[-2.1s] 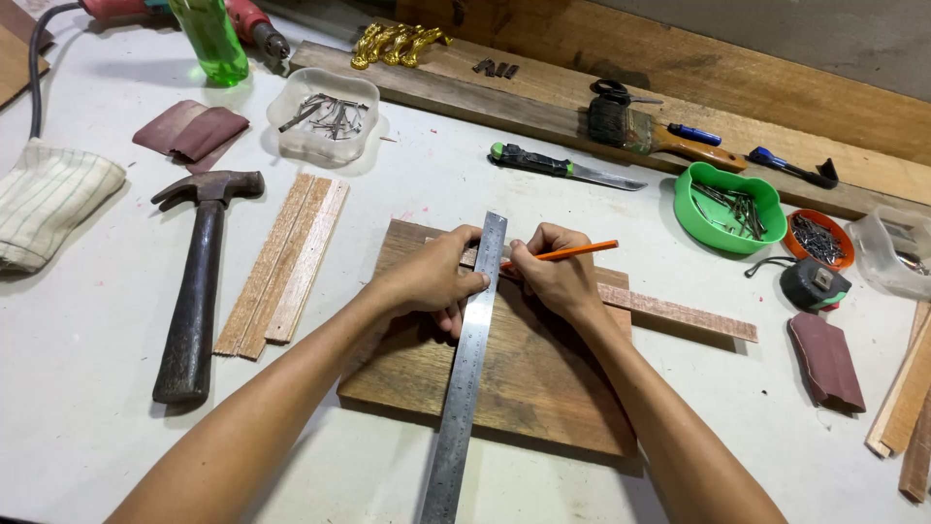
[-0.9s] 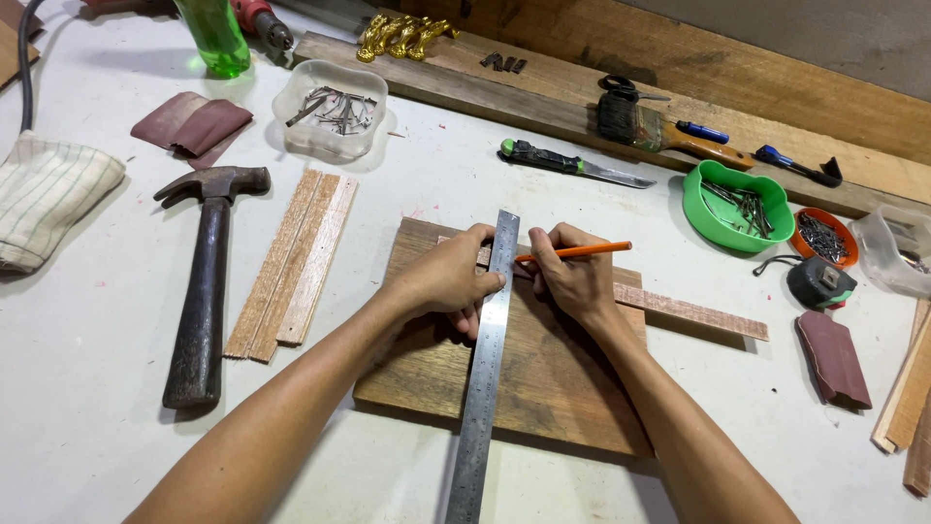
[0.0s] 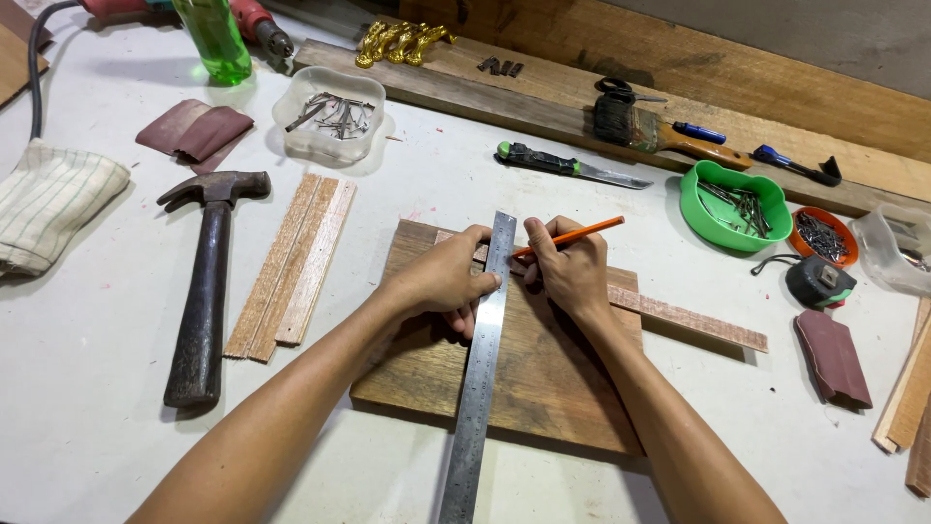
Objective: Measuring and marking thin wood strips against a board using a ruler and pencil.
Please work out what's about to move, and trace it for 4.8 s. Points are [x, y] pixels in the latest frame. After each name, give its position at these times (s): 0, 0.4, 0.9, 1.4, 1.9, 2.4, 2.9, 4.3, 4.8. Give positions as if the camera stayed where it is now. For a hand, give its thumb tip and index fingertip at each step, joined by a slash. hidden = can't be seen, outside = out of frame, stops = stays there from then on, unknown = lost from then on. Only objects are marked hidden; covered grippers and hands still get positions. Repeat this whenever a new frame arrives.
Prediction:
steel ruler: [479, 373] [475, 375] [493, 382] [518, 356] [624, 371] [815, 468] [844, 495] stops
orange pencil: [567, 237] [549, 236] [636, 348] [699, 438] [705, 451] stops
left hand: [496, 277]/[486, 238] [489, 277]/[482, 230] [558, 291]/[557, 275] [620, 378]/[609, 363] [732, 422]/[724, 389] outside/[913, 510] outside outside outside
right hand: [530, 226]/[531, 253] [532, 235]/[537, 243] [617, 357]/[637, 366] [691, 407]/[697, 404] [780, 447]/[786, 398] outside outside outside outside

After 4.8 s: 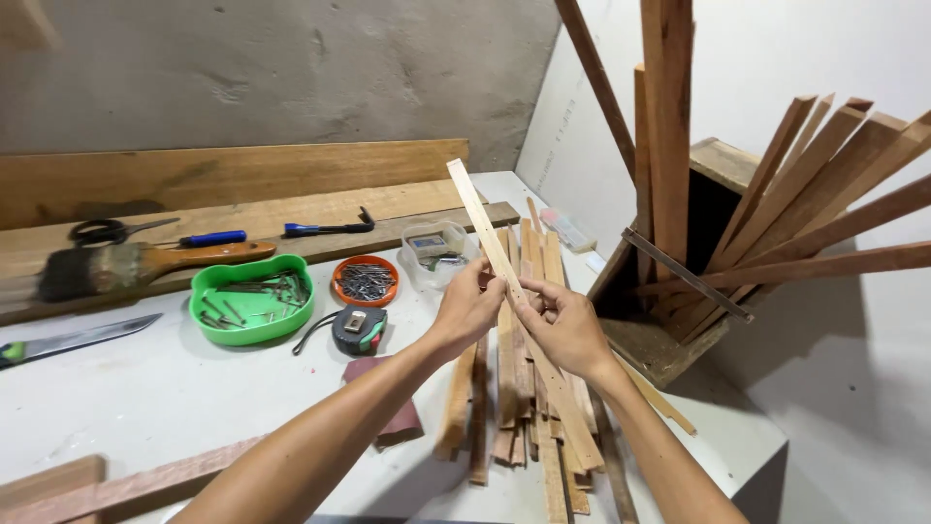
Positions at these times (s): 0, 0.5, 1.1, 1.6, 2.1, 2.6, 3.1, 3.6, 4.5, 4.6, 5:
thin pinkish wood strip: [124, 491] [124, 491] [124, 491] [124, 491] [124, 491] [124, 491] [60, 494] outside outside outside outside
thin pale tan wood strip: [521, 303] [274, 328] outside outside outside outside outside outside outside outside outside
left hand: [501, 278]/[503, 268] [240, 317]/[238, 312] outside outside outside outside outside outside outside outside outside
right hand: [518, 306]/[517, 282] [270, 370]/[265, 314] outside outside outside outside outside/[11, 519] outside outside outside outside

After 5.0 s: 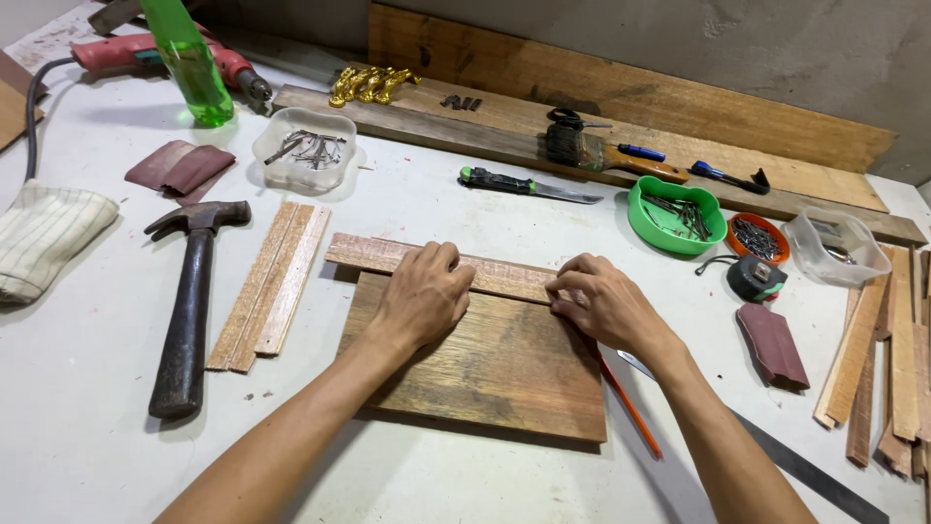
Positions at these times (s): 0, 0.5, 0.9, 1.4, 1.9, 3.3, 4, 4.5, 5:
orange pencil: [627, 403] [627, 403] [627, 403] [627, 403] [626, 406] [620, 271] [638, 269] [635, 259] [588, 248]
left hand: [461, 286]/[455, 286] [461, 288]/[443, 291] [464, 281]/[451, 288] [467, 283]/[462, 280] [503, 319]/[502, 293] [555, 301]/[551, 289] [553, 297]/[549, 286] [513, 268]/[518, 261] [451, 282]/[451, 269]
right hand: [554, 307]/[551, 291] [553, 306]/[555, 294] [552, 303]/[554, 294] [553, 309]/[554, 298] [608, 388]/[629, 392] [584, 284]/[585, 282] [598, 285]/[597, 288] [596, 277]/[594, 280] [551, 268]/[549, 268]

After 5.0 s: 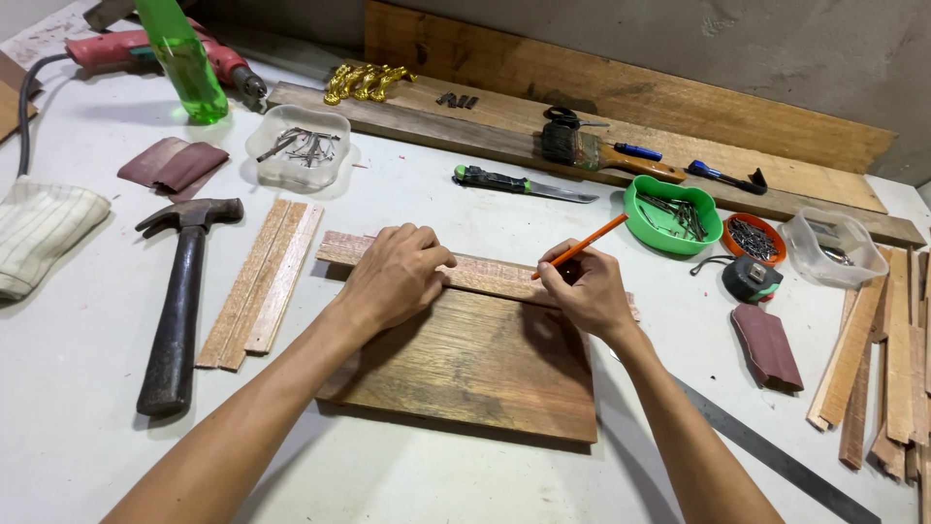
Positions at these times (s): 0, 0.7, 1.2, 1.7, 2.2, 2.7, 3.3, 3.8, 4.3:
orange pencil: [580, 246] [497, 231] [451, 220] [456, 221] [455, 224] [456, 225] [452, 234] stops
thin pinkish wood strip: [479, 268] [469, 256] [464, 251] [471, 253] stops
thin pale tan wood strip: [477, 282] [468, 269] [465, 265] [472, 267] stops
left hand: [443, 277]/[443, 264] [351, 243]/[360, 232] [364, 263]/[367, 242] [377, 249]/[383, 257] [377, 257]/[385, 257] [375, 255]/[387, 253] stops
right hand: [543, 266]/[541, 266] [462, 249]/[460, 246] [419, 235]/[417, 238] [424, 235]/[423, 239] [421, 237]/[423, 241] [425, 238]/[425, 242] [421, 241]/[423, 243] [427, 243]/[426, 250] [425, 244]/[426, 254]

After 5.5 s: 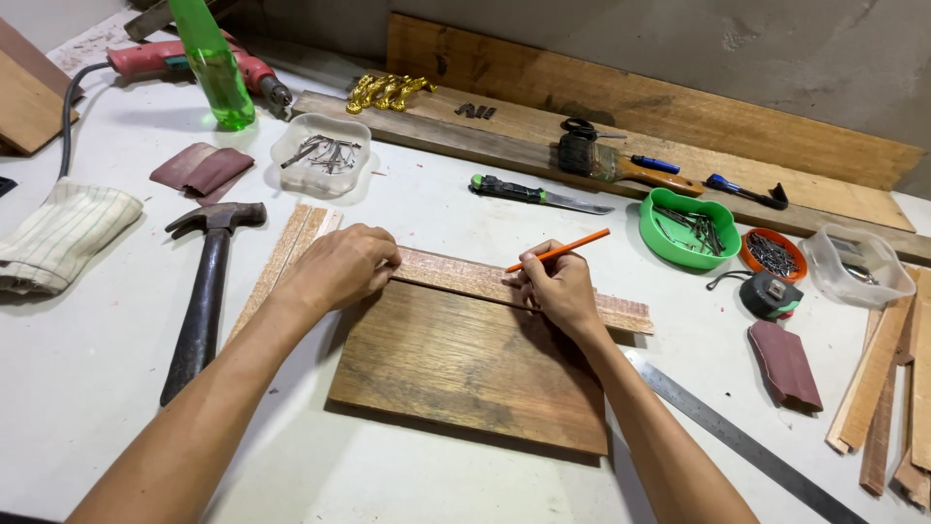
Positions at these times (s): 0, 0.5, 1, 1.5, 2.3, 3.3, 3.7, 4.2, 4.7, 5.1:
orange pencil: [559, 250] [567, 252] [676, 288] [674, 301] [575, 247] [535, 234] [504, 229] [581, 215] [589, 253] [562, 258]
left hand: [391, 270]/[393, 268] [390, 274]/[394, 267] [483, 305]/[478, 281] [488, 299]/[487, 286] [471, 284]/[470, 276] [410, 244]/[422, 228] [367, 235]/[382, 216] [423, 257]/[422, 250] [470, 277]/[467, 274] [463, 278]/[462, 275]
right hand: [525, 256]/[523, 264] [532, 256]/[531, 263] [653, 267]/[639, 263] [638, 303]/[650, 293] [546, 267]/[539, 260] [504, 251]/[500, 249] [476, 249]/[471, 249] [543, 229]/[541, 231] [558, 270]/[552, 271] [534, 270]/[528, 272]

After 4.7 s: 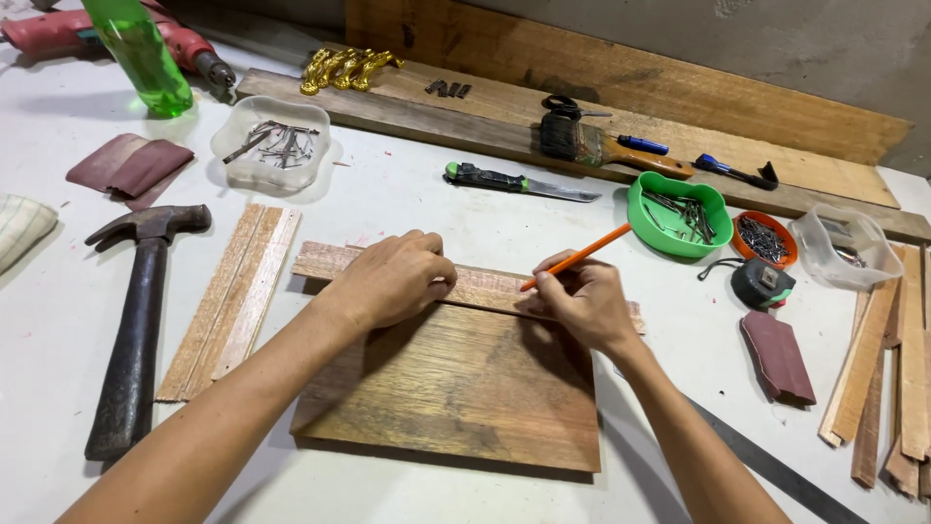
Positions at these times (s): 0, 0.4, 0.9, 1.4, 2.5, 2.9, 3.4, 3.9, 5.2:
orange pencil: [576, 258] [547, 263] [542, 271] [545, 247] [553, 226] [479, 265] [553, 308] [721, 450] [715, 361]
left hand: [447, 290]/[443, 285] [440, 290]/[438, 286] [442, 270]/[440, 287] [454, 263]/[443, 278] [398, 243]/[397, 246] [399, 253]/[413, 193] [505, 293]/[495, 294] [684, 440]/[667, 431] [685, 329]/[677, 342]
right hand: [544, 277]/[537, 277] [517, 277]/[511, 279] [514, 290]/[509, 295] [517, 264]/[514, 269] [519, 239]/[512, 248] [471, 302]/[478, 301] [576, 336]/[590, 329] [736, 475]/[757, 451] [734, 381]/[739, 375]

